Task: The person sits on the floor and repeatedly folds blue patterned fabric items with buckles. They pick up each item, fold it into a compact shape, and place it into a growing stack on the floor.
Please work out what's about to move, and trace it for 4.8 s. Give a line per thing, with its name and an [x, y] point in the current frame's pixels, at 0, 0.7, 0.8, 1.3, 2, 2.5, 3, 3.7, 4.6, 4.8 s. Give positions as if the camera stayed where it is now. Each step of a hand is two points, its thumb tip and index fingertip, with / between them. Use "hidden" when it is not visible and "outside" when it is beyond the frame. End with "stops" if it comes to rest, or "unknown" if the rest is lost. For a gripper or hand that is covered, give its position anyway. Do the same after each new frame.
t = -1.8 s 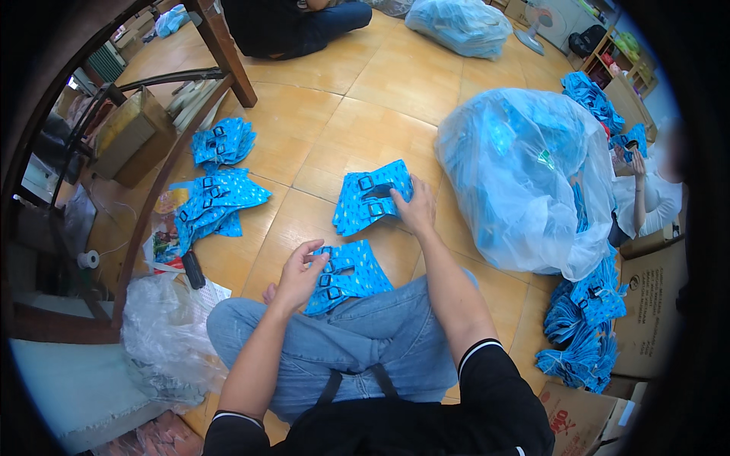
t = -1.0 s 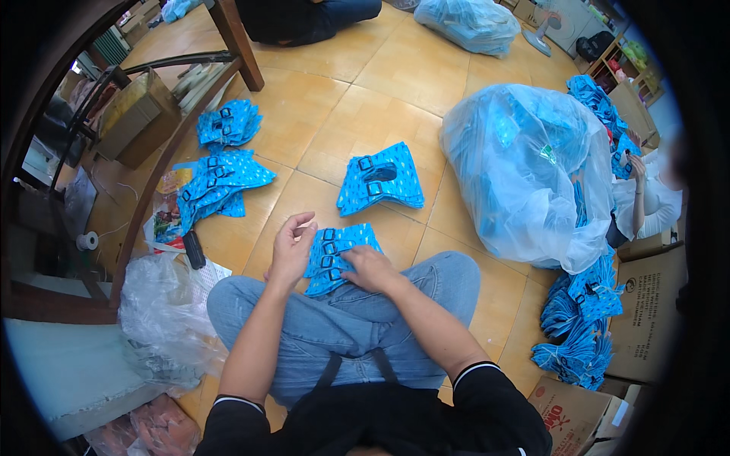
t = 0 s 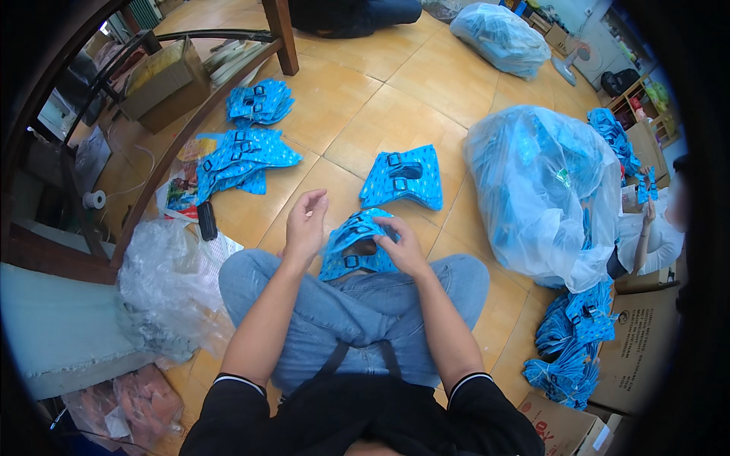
blue patterned fabric piece with buckles: [357, 231] [360, 192] [362, 189] [377, 193] [381, 195] [380, 194] [374, 209] [374, 208] [372, 235] [371, 235]
left hand: [325, 198]/[324, 190] [317, 195]/[318, 191] [327, 201]/[335, 195] [340, 205]/[339, 191] [334, 203]/[336, 198] [328, 199]/[337, 196] [325, 203]/[331, 195] [327, 203]/[332, 194] [333, 213]/[330, 200] [329, 210]/[331, 200]
right hand: [377, 239]/[375, 223] [381, 236]/[383, 209] [384, 234]/[389, 203] [421, 203]/[417, 200] [436, 201]/[418, 198] [440, 201]/[415, 197] [407, 210]/[416, 199] [407, 209]/[416, 199] [432, 241]/[447, 226] [435, 243]/[447, 229]

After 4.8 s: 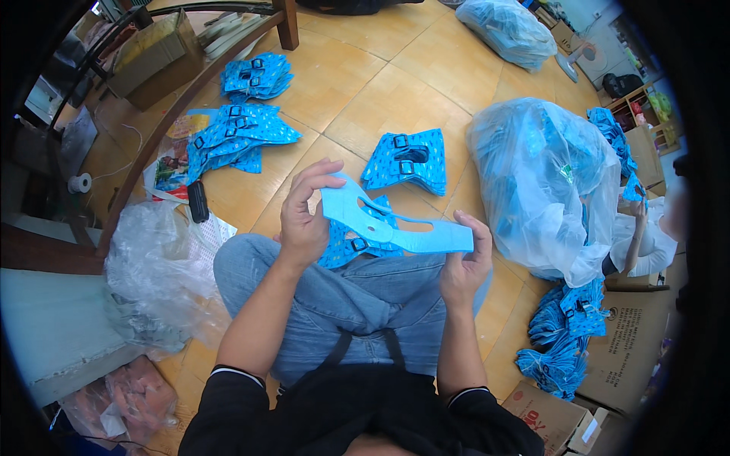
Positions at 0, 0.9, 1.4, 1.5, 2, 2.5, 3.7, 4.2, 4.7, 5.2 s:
blue patterned fabric piece with buckles: [391, 225] [393, 222] [402, 180] [399, 181] [398, 182] [380, 180] [381, 208] [387, 203] [390, 174] [405, 154]
left hand: [339, 194]/[342, 183] [341, 195]/[346, 183] [328, 186]/[351, 183] [322, 182]/[351, 184] [315, 182]/[347, 184] [359, 217]/[358, 167] [377, 232]/[388, 211] [361, 218]/[371, 195] [370, 180]/[380, 162] [382, 155]/[356, 139]
right hand: [449, 233]/[461, 219] [455, 231]/[463, 220] [476, 232]/[450, 209] [474, 233]/[447, 212] [474, 235]/[442, 216] [433, 225]/[446, 199] [392, 211]/[403, 188] [429, 195]/[423, 184] [418, 177]/[409, 165] [427, 161]/[440, 153]

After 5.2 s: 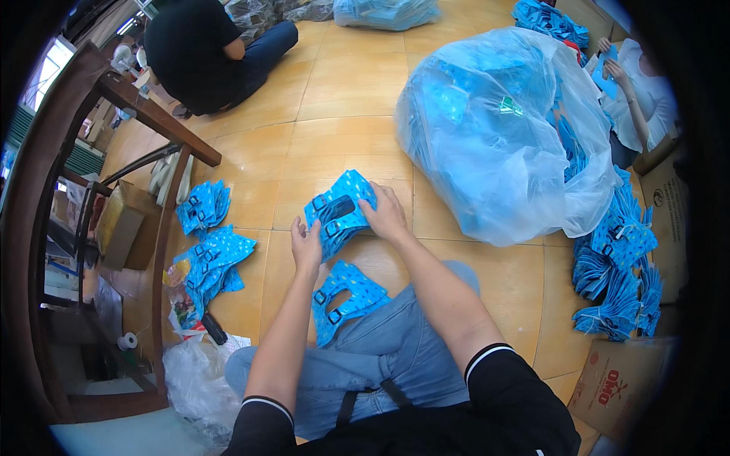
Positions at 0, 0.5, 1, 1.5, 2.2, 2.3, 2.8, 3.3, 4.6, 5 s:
blue patterned fabric piece with buckles: [343, 299] [343, 299] [343, 299] [350, 297] [265, 228] [285, 237] [313, 247] [312, 284] [308, 277] [309, 278]
left hand: [321, 223]/[297, 219] [337, 244]/[302, 212] [324, 274]/[293, 246] [349, 317]/[336, 286] [277, 268]/[267, 249] [289, 265]/[280, 248] [273, 254]/[270, 239] [281, 294]/[281, 280] [265, 279]/[275, 282] [265, 280]/[275, 282]
right hand: [363, 201]/[374, 182] [358, 200]/[378, 174] [358, 196]/[380, 169] [345, 274]/[349, 259] [354, 239]/[355, 230] [347, 232]/[353, 215] [332, 236]/[339, 207] [344, 265]/[350, 241] [364, 235]/[341, 249] [351, 249]/[343, 252]

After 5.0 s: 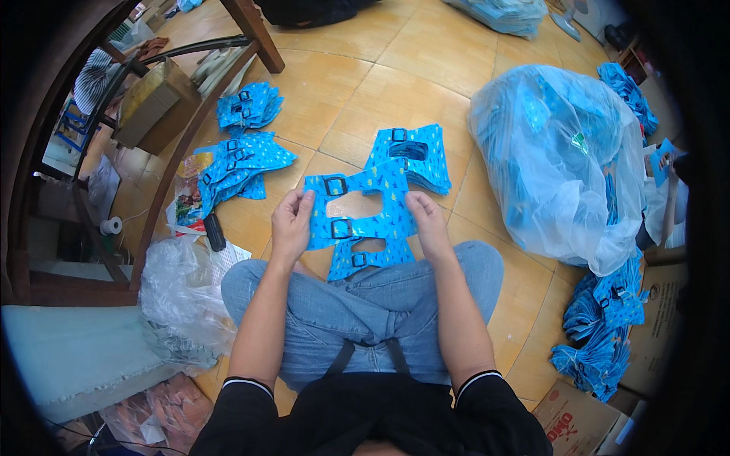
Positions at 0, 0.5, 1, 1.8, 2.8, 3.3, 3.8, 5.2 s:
blue patterned fabric piece with buckles: [358, 206] [361, 211] [352, 213] [368, 222] [370, 176] [360, 178] [323, 184] [354, 227]
left hand: [310, 193]/[316, 199] [302, 190]/[323, 200] [314, 201]/[318, 192] [324, 194]/[327, 187] [283, 192]/[321, 183] [303, 199]/[320, 182] [335, 220]/[339, 193] [337, 222]/[365, 219]
right hand: [410, 194]/[399, 195] [407, 196]/[401, 201] [392, 208]/[402, 190] [404, 200]/[400, 204] [427, 198]/[410, 186] [416, 197]/[411, 179] [382, 220]/[392, 194] [350, 238]/[367, 196]

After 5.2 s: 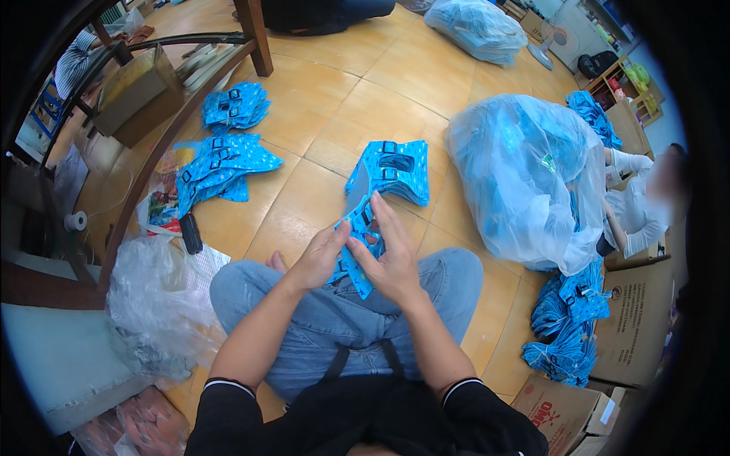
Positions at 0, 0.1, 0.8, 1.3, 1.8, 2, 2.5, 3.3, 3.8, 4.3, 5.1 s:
blue patterned fabric piece with buckles: [359, 228] [362, 230] [372, 217] [391, 224] [374, 231] [368, 212] [374, 204] [396, 163] stops
blue patterned fabric piece with buckles: [357, 254] [357, 254] [357, 254] [357, 254] [357, 254] [357, 254] [357, 254] [357, 254] [357, 254] [362, 251] [375, 205]
left hand: [345, 222]/[367, 221] [350, 225]/[369, 224] [350, 226]/[363, 220] [343, 243]/[360, 240] [340, 226]/[349, 211] [331, 209]/[336, 190] [305, 198]/[330, 197] [353, 168]/[351, 159] [333, 192]/[328, 186] [346, 245]/[345, 231] [332, 192]/[339, 197]
right hand: [356, 238]/[376, 199] [362, 233]/[377, 200] [391, 223]/[415, 189] [379, 233]/[416, 189] [389, 223]/[413, 210] [397, 218]/[398, 211] [404, 214]/[391, 207] [426, 180]/[431, 165] [423, 175]/[432, 165] [395, 209]/[398, 199] [398, 206]/[399, 191]

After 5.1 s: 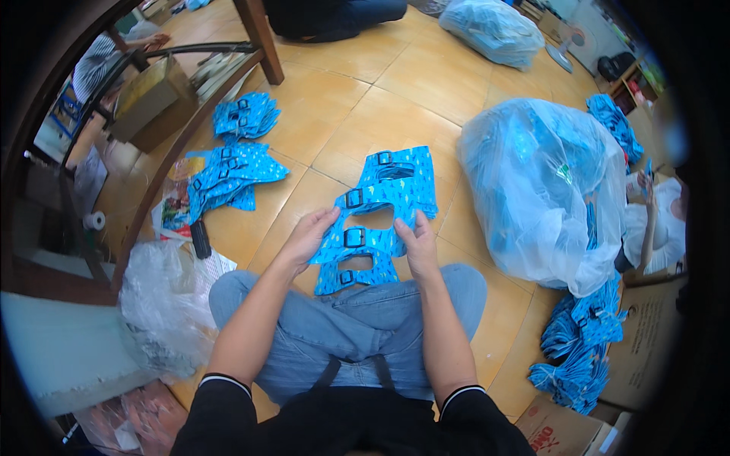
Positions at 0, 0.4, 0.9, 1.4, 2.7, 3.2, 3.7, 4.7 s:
blue patterned fabric piece with buckles: [367, 221] [368, 223] [361, 222] [361, 221] [368, 209] [369, 218] [343, 236] [351, 256]
left hand: [330, 205]/[340, 209] [326, 210]/[330, 207] [320, 209]/[323, 202] [321, 209]/[324, 203] [330, 209]/[338, 202] [340, 224]/[351, 215] [351, 238]/[361, 219] [363, 256]/[380, 256]
right hand: [397, 221]/[400, 205] [406, 217]/[415, 209] [402, 219]/[411, 209] [402, 218]/[411, 210] [408, 215]/[409, 198] [414, 218]/[419, 204] [377, 241]/[380, 224] [394, 228]/[384, 215]

